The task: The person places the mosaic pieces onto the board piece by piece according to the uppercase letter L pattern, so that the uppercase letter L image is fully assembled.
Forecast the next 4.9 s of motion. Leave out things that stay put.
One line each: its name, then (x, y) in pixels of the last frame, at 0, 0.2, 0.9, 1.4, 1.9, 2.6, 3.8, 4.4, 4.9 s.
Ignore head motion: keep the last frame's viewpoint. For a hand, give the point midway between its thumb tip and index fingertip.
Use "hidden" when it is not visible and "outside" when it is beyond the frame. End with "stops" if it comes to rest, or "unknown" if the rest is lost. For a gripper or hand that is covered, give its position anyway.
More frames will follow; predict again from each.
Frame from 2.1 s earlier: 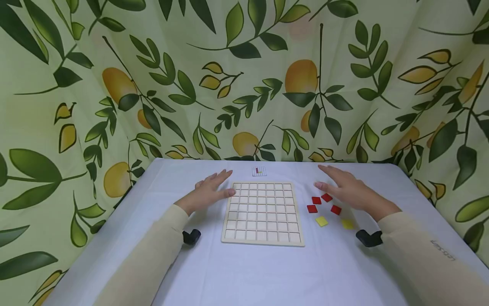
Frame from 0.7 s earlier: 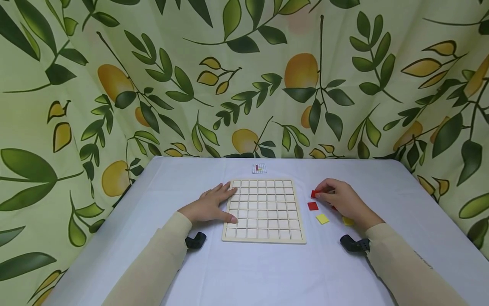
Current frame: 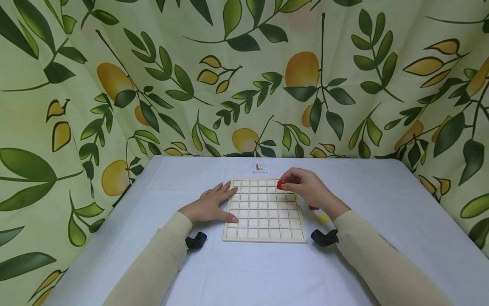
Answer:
red square mosaic tile: (280, 184) (272, 184) (255, 185) (253, 189) stops
right hand: (284, 185) (275, 185) (258, 185) (256, 189) (255, 189) (265, 172) (316, 165) (327, 174) (316, 197)

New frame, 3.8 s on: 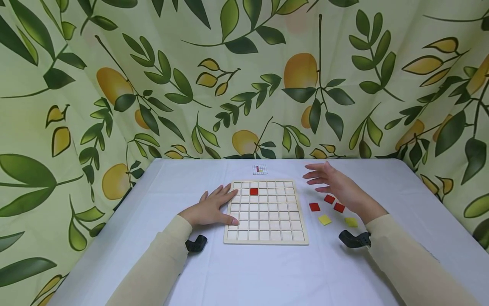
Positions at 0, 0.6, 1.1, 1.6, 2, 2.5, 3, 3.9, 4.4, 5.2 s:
red square mosaic tile: (315, 207) (315, 207) (315, 207) (314, 205) (317, 201) (317, 190) (305, 189) (267, 191) (255, 194) (254, 199)
right hand: (316, 166) (327, 175) (316, 198) (317, 207) (320, 202) (322, 191) (310, 190) (270, 192) (258, 194) (258, 200)

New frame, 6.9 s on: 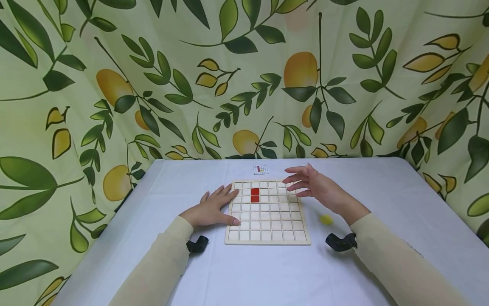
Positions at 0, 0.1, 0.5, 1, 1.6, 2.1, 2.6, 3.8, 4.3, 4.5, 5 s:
red square mosaic tile: (331, 199) (331, 199) (331, 199) (331, 199) (331, 199) (330, 199) (329, 199) (324, 193) (305, 198) (297, 199) (274, 198)
right hand: (297, 169) (304, 169) (329, 166) (344, 172) (333, 197) (334, 202) (333, 201) (328, 193) (310, 198) (300, 200) (278, 198)

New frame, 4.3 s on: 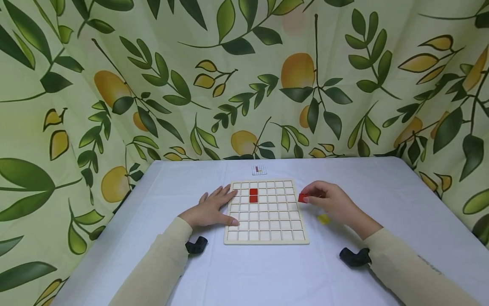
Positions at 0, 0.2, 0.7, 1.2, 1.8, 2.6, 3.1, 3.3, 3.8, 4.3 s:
red square mosaic tile: (303, 198) (294, 199) (273, 198) (258, 203) (253, 206) stops
right hand: (307, 198) (298, 199) (276, 198) (261, 202) (257, 206) (254, 201) (266, 181) (272, 177) (293, 175) (323, 173)

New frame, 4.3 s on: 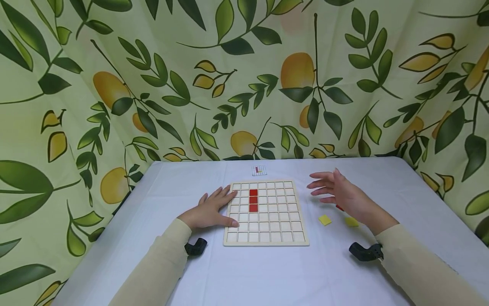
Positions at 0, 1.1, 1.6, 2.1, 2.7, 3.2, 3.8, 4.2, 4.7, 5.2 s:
red square mosaic tile: (339, 207) (339, 207) (341, 206) (340, 204) (323, 202) (301, 209) (263, 212) (253, 215) stops
right hand: (324, 174) (342, 201) (341, 209) (339, 209) (323, 206) (302, 211) (266, 214) (255, 216) stops

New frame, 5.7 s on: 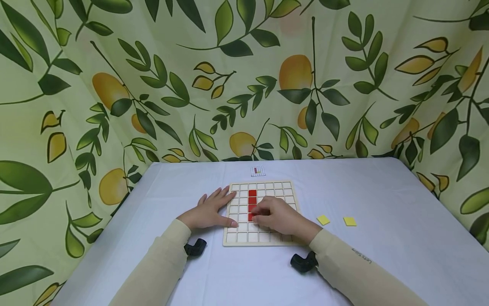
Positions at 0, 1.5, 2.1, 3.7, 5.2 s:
yellow square mosaic tile: (323, 220) (323, 220) (323, 220) (309, 212) (263, 216)
right hand: (253, 218) (319, 181) (322, 202) (312, 213) (266, 215)

